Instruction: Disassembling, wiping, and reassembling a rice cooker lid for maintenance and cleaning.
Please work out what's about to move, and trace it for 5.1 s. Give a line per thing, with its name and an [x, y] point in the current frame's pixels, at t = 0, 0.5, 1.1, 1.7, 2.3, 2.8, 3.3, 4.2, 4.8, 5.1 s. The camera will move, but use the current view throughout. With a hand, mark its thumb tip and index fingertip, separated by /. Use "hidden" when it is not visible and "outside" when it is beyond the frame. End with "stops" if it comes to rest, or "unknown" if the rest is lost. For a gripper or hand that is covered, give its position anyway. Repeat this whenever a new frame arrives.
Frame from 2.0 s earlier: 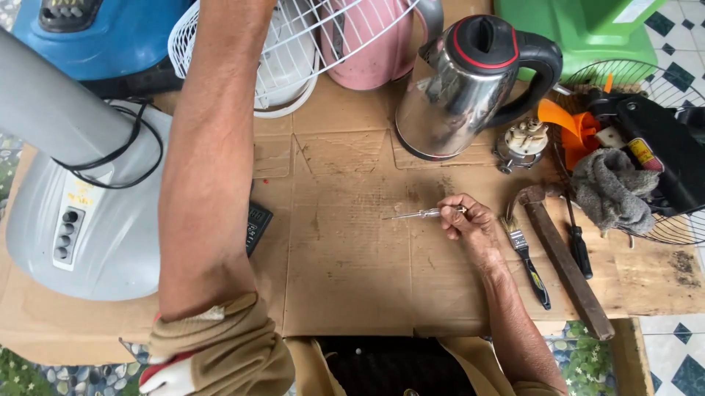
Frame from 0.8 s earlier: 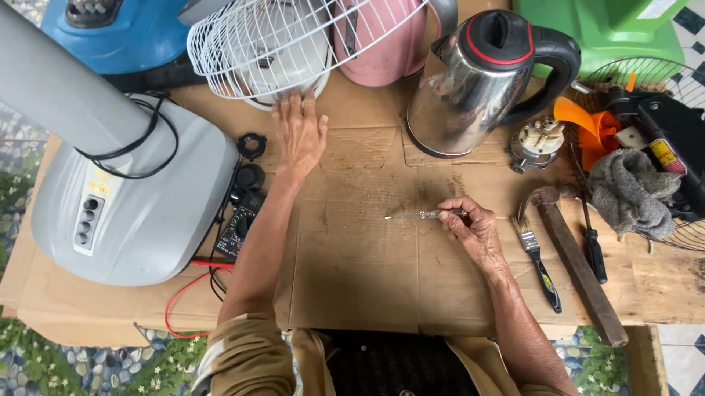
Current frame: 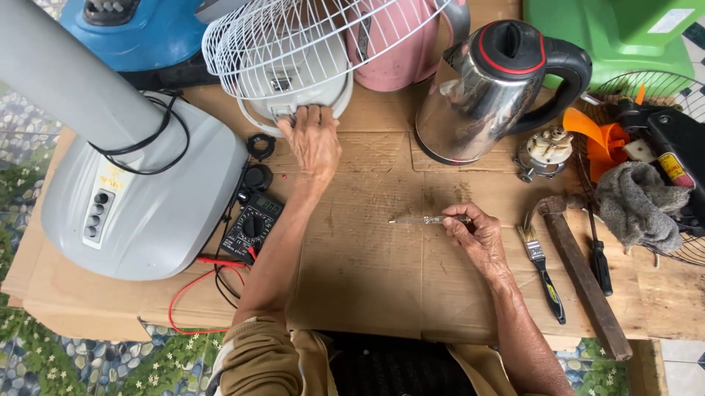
white rice cooker lid: [295, 73] [334, 141] [378, 202] [382, 211] [392, 214] stops
clear-handled tester screwdriver: [433, 220] [437, 214] [483, 202] [468, 202] [473, 229] [494, 212] [483, 232] stops
gray cleaning cloth: [640, 206] [640, 206] [640, 206] [640, 206] [640, 206] [640, 206] [640, 206] outside [394, 174] [423, 167]
left hand: [334, 120]/[329, 117] [380, 188]/[375, 186] [392, 285]/[397, 273] [368, 300]/[318, 251] [343, 260]/[329, 202] [331, 243]/[326, 203] [328, 235]/[319, 197] [324, 233]/[316, 197] stops
right hand: [446, 220]/[445, 214] [453, 216]/[454, 209] [495, 203]/[500, 200] [479, 197]/[478, 194] [494, 200]/[482, 210] [485, 196]/[485, 196] [520, 201]/[533, 177] outside [378, 187]/[364, 168] [405, 183]/[401, 170]

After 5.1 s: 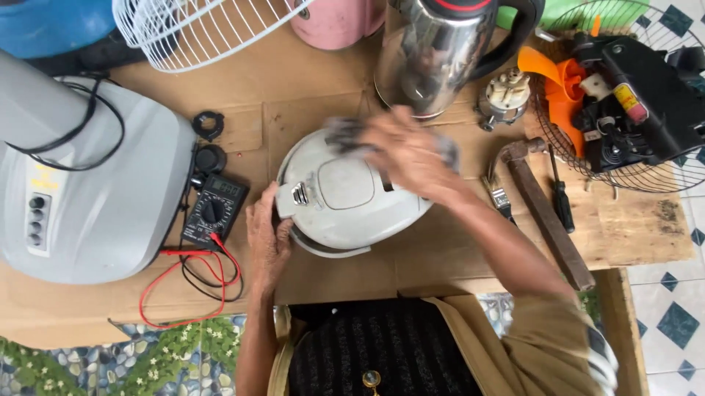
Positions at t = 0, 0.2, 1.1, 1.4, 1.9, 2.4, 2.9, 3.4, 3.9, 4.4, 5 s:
gray cleaning cloth: [380, 141] [404, 138] [342, 129] [353, 127] [321, 137] [323, 166] [380, 212] [339, 210] [415, 187] [357, 201] [355, 200]
left hand: [295, 221]/[274, 185] [297, 221]/[278, 185] [297, 222]/[279, 187] [299, 223]/[282, 187] [299, 225]/[280, 194] [300, 226]/[281, 200] [304, 231]/[282, 196] [295, 229]/[278, 198] [304, 224]/[283, 188] stops
right hand: [368, 160]/[361, 146] [393, 154]/[389, 144] [335, 140]/[340, 142] [342, 143]/[340, 143] [304, 160]/[304, 151] [289, 189]/[284, 179] [366, 262]/[349, 267] [300, 252]/[291, 251] [407, 228]/[395, 216] [321, 227]/[312, 224] [310, 229]/[306, 227]

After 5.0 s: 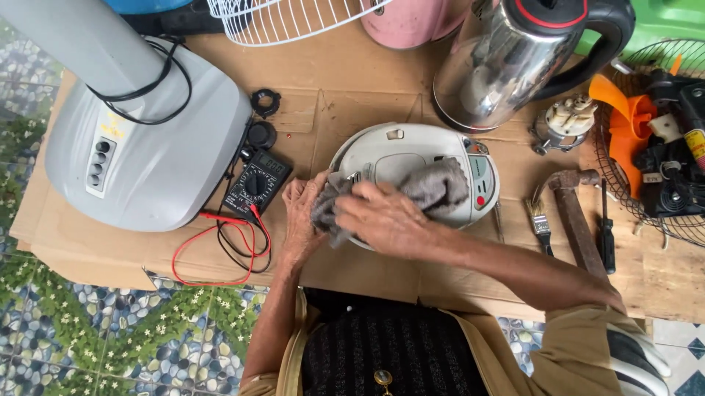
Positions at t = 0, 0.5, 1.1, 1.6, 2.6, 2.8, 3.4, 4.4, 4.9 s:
gray cleaning cloth: [397, 196] [405, 107] [404, 169] [346, 141] [409, 138] [450, 118] [425, 204] [488, 136] [646, 173]
right hand: [348, 216]/[344, 213] [368, 97]/[368, 86] [396, 205]/[400, 165] [346, 156]/[353, 128] [397, 160]/[400, 136] [429, 142]/[440, 121] [400, 235]/[403, 213] [460, 155]/[475, 137] [597, 187]/[621, 169]

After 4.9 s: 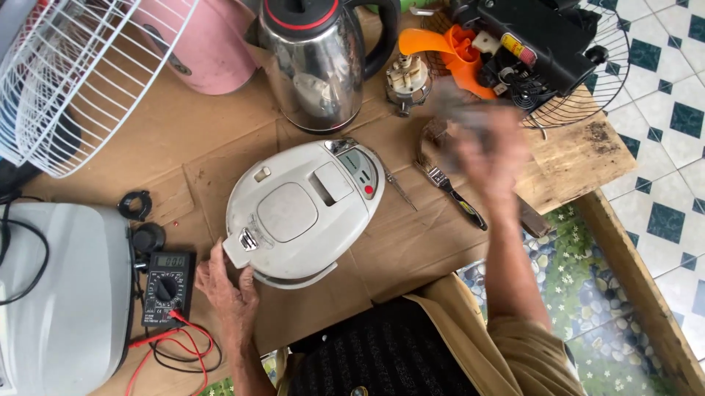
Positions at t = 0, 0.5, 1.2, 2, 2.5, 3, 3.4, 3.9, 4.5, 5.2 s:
white rice cooker lid: [302, 208] [302, 208] [302, 208] [294, 196] [267, 188] [260, 181] [270, 180] [266, 174] [269, 201] [278, 207]
clear-handled tester screwdriver: [397, 185] [397, 185] [391, 178] [387, 182] [362, 158] [353, 154] [358, 155] [354, 145] [334, 156] [326, 107]
gray cleaning cloth: [463, 116] [568, 143] [562, 162] stops
left hand: [254, 268]/[225, 240] [253, 266]/[221, 236] [291, 272]/[239, 230] [285, 267]/[256, 244] [216, 236]/[184, 206] [194, 209]/[175, 186] [239, 231]/[189, 177] [230, 218]/[176, 170] [189, 182]/[188, 185] [199, 194]/[202, 186]
right hand: [453, 135]/[460, 113] [556, 147]/[586, 126] [390, 187]/[399, 177] [377, 192]/[373, 173] [351, 157]/[350, 131] [346, 156]/[360, 136] [357, 157]/[370, 135] [357, 152]/[364, 127] [346, 161]/[342, 155] [336, 124]/[329, 117]

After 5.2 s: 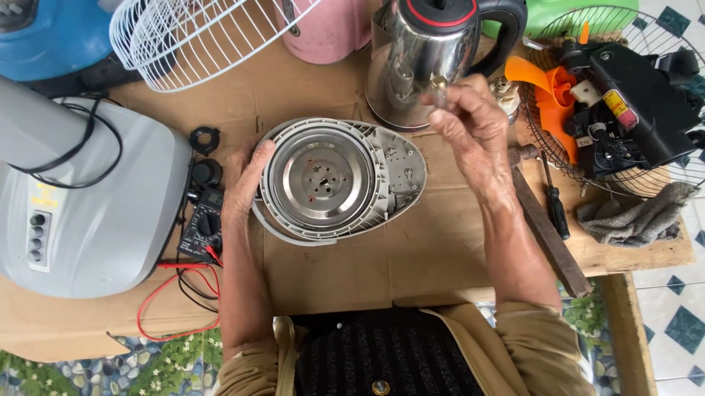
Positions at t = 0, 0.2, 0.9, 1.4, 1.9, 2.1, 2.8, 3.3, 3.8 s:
clear-handled tester screwdriver: [436, 92] [410, 123] [415, 188] [417, 197] [423, 196] [422, 195] [426, 201] [428, 204] [431, 208]
right hand: [428, 114]/[422, 106] [397, 138]/[398, 116] [407, 190]/[407, 177] [420, 197]/[426, 193] [429, 198]/[434, 195] [426, 195]/[434, 192] [433, 201]/[436, 198] [433, 205]/[441, 202] [435, 208]/[441, 208]

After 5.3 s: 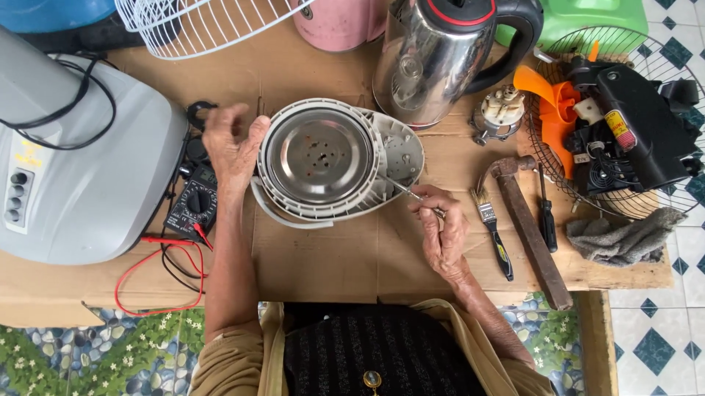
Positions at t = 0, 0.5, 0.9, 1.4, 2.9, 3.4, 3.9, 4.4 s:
white rice cooker lid: [334, 161] [336, 164] [340, 163] [335, 164] [314, 140] stops
clear-handled tester screwdriver: [416, 197] [428, 202] [424, 198] [436, 194] [356, 195] [337, 199] [342, 201] [328, 204]
left hand: [265, 119]/[255, 110] [284, 133]/[280, 112] [296, 112]/[289, 92] [296, 167]/[256, 149] [262, 130]/[231, 113] [260, 132]/[230, 114] stops
right hand: [423, 205]/[420, 202] [430, 202]/[440, 193] [422, 198]/[426, 189] [440, 190]/[442, 183] [348, 203]/[347, 193] [329, 204]/[326, 194] [335, 207]/[332, 199] [324, 205]/[325, 199]

